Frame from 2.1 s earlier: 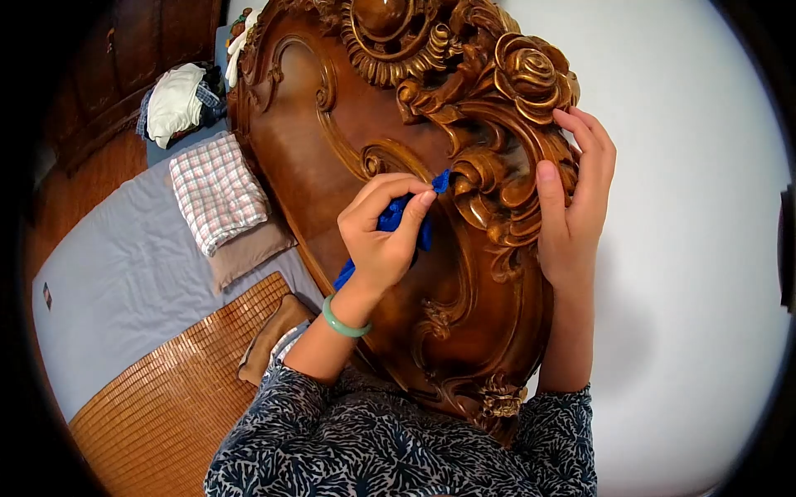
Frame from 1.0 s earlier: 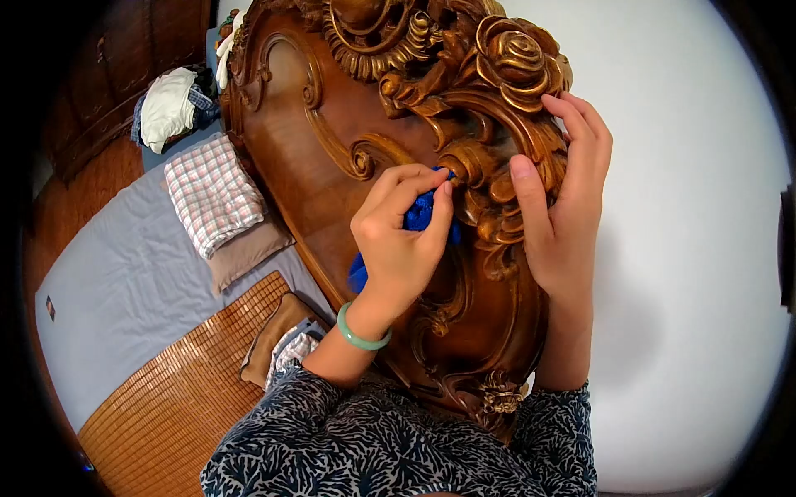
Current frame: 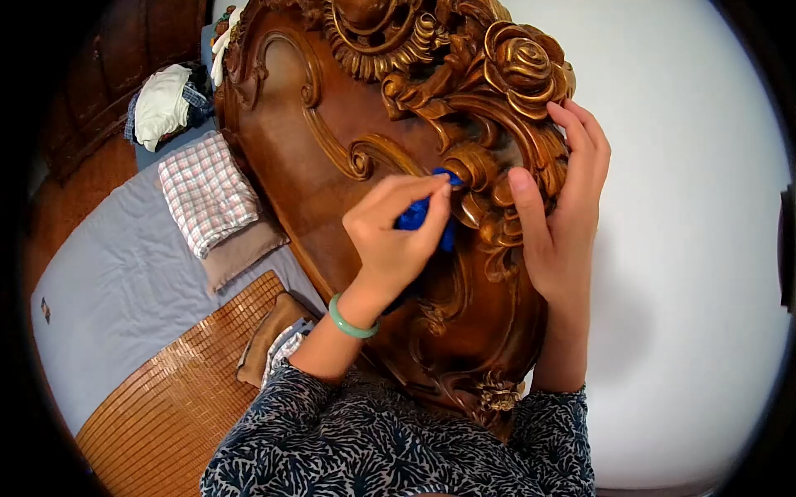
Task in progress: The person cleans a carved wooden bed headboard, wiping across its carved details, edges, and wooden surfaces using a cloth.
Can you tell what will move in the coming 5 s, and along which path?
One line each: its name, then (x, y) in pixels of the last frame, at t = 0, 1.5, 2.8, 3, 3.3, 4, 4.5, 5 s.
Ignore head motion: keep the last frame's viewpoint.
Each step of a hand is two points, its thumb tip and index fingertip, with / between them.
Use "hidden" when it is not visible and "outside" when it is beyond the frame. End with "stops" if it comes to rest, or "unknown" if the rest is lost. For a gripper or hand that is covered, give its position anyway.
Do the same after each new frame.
blue cloth: (417, 215) (356, 130) (403, 181) (400, 167) (404, 170) (397, 197) (364, 112) (383, 117)
left hand: (441, 186)/(438, 179) (453, 167)/(469, 156) (482, 229)/(483, 230) (469, 234)/(468, 230) (443, 246)/(444, 239) (479, 225)/(482, 222) (385, 97)/(370, 87) (389, 109)/(387, 82)
right hand: (514, 168)/(555, 110) (523, 176)/(556, 121) (529, 192)/(556, 129) (520, 187)/(553, 125) (555, 195)/(558, 137) (565, 184)/(557, 120) (563, 191)/(558, 123) (562, 191)/(561, 128)

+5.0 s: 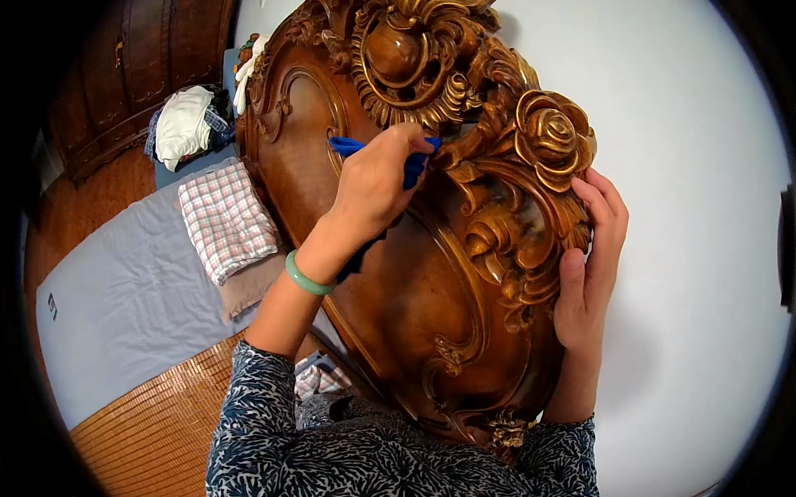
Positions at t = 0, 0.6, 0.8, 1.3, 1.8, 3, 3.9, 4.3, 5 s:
blue cloth: (413, 168) (356, 182) (385, 227) (327, 191) (399, 166) (347, 234) (400, 189) (354, 231) (400, 201)
left hand: (418, 159)/(418, 135) (384, 166)/(350, 152) (401, 154)/(369, 136) (411, 147)/(395, 126) (413, 161)/(384, 121) (421, 176)/(410, 151) (425, 169)/(392, 154) (433, 178)/(432, 156) (429, 180)/(391, 163)
right hand: (579, 246)/(579, 182) (579, 239)/(577, 179) (578, 241)/(578, 180) (577, 240)/(580, 180) (565, 231)/(578, 178) (576, 228)/(585, 175) (571, 231)/(583, 179) (560, 232)/(580, 180) (548, 233)/(576, 179)

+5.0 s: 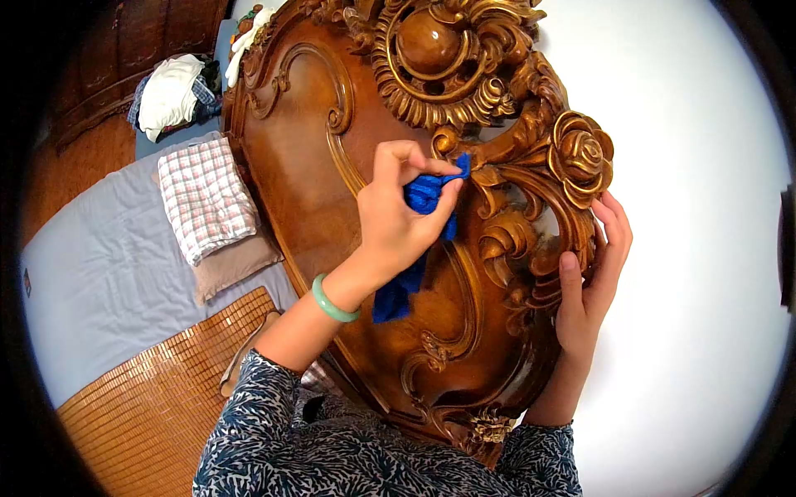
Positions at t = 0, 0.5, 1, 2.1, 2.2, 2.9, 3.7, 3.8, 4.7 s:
blue cloth: (423, 199) (438, 157) (437, 164) (444, 192) (455, 193) (366, 186) (376, 185) (356, 235) (501, 199)
left hand: (452, 180)/(421, 159) (461, 158)/(433, 126) (461, 161)/(452, 143) (463, 182)/(466, 170) (471, 181)/(477, 169) (453, 184)/(464, 174) (471, 179)/(482, 166) (472, 174)/(480, 163) (535, 187)/(527, 170)

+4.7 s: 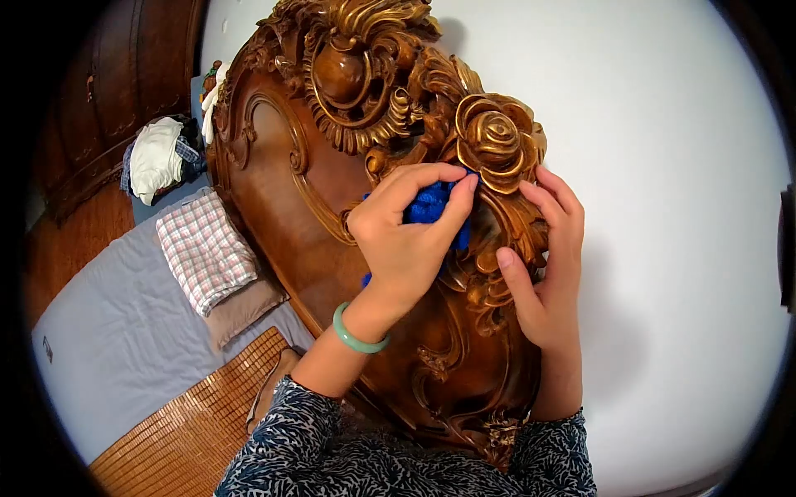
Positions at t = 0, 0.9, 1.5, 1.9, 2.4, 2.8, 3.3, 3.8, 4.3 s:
blue cloth: (429, 205) (432, 220) (407, 209) (410, 183) (419, 190) (406, 207) (389, 202) (330, 239) (411, 162)
left hand: (463, 184)/(450, 170) (444, 189)/(446, 175) (415, 186)/(412, 176) (435, 162)/(428, 152) (444, 165)/(445, 148) (428, 178)/(426, 166) (414, 181)/(413, 166) (430, 164)/(434, 145) (417, 118)/(426, 108)

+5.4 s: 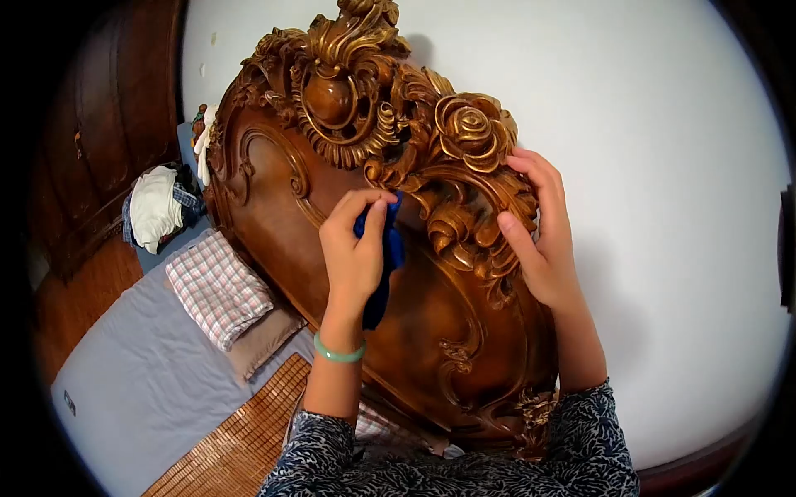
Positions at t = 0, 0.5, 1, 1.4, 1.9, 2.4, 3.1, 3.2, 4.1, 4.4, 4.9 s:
blue cloth: (388, 246) (423, 370) (440, 460) (431, 487) (556, 416) (539, 397) (541, 385) (542, 388) (539, 391) (531, 387) (510, 415)
left hand: (381, 207)/(387, 204) (449, 353)/(447, 334) (450, 456)/(450, 450) (439, 457)/(440, 451) (486, 443)/(493, 436) (564, 359)/(568, 340) (563, 352)/(566, 336) (562, 350)/(564, 335) (560, 345)/(561, 330) (561, 353)/(566, 336) (495, 399)/(499, 392)
right hand: (500, 213)/(512, 160) (506, 283)/(518, 238) (432, 474)/(425, 423) (437, 487)/(426, 447) (549, 417)/(567, 407) (533, 407)/(541, 390) (533, 393)/(545, 381) (532, 395)/(544, 381) (521, 403)/(536, 387) (518, 394)/(533, 378) (502, 420)/(513, 406)

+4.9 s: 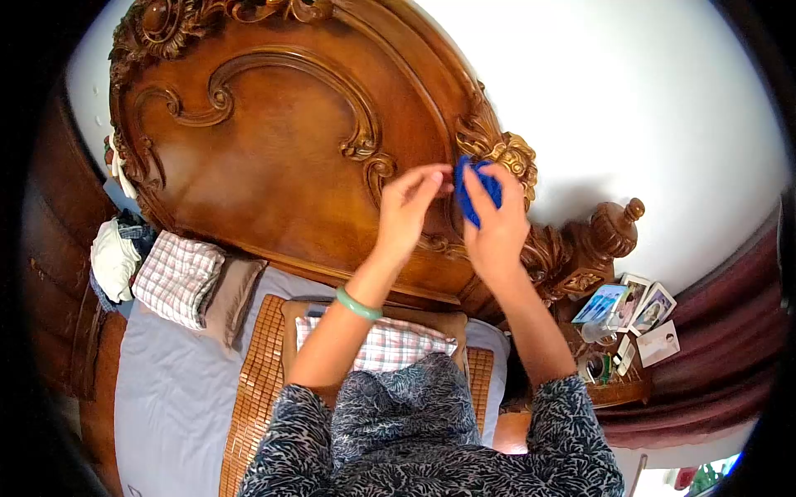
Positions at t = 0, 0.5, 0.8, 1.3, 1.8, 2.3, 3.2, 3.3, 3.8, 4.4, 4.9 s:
blue cloth: (476, 193) (444, 248) (437, 237) (441, 231) (437, 227) (459, 236) (447, 243) (446, 242) (454, 285) (517, 196) (512, 182)
left hand: (440, 176)/(445, 171) (432, 177)/(442, 175) (452, 144)/(444, 138) (454, 142)/(456, 138) (452, 138)/(422, 116) (474, 151)/(472, 135) (481, 162)/(488, 155) (477, 167)/(482, 158) (452, 229)/(466, 227) (489, 176)/(495, 171) (475, 152)/(482, 149)
right hand: (475, 211)/(464, 167) (420, 259)/(450, 206) (415, 263)/(439, 203) (419, 252)/(442, 208) (420, 242)/(440, 202) (434, 253)/(454, 213) (421, 251)/(437, 218) (424, 253)/(434, 225) (469, 257)/(445, 224) (498, 196)/(513, 171) (499, 179)/(498, 158)

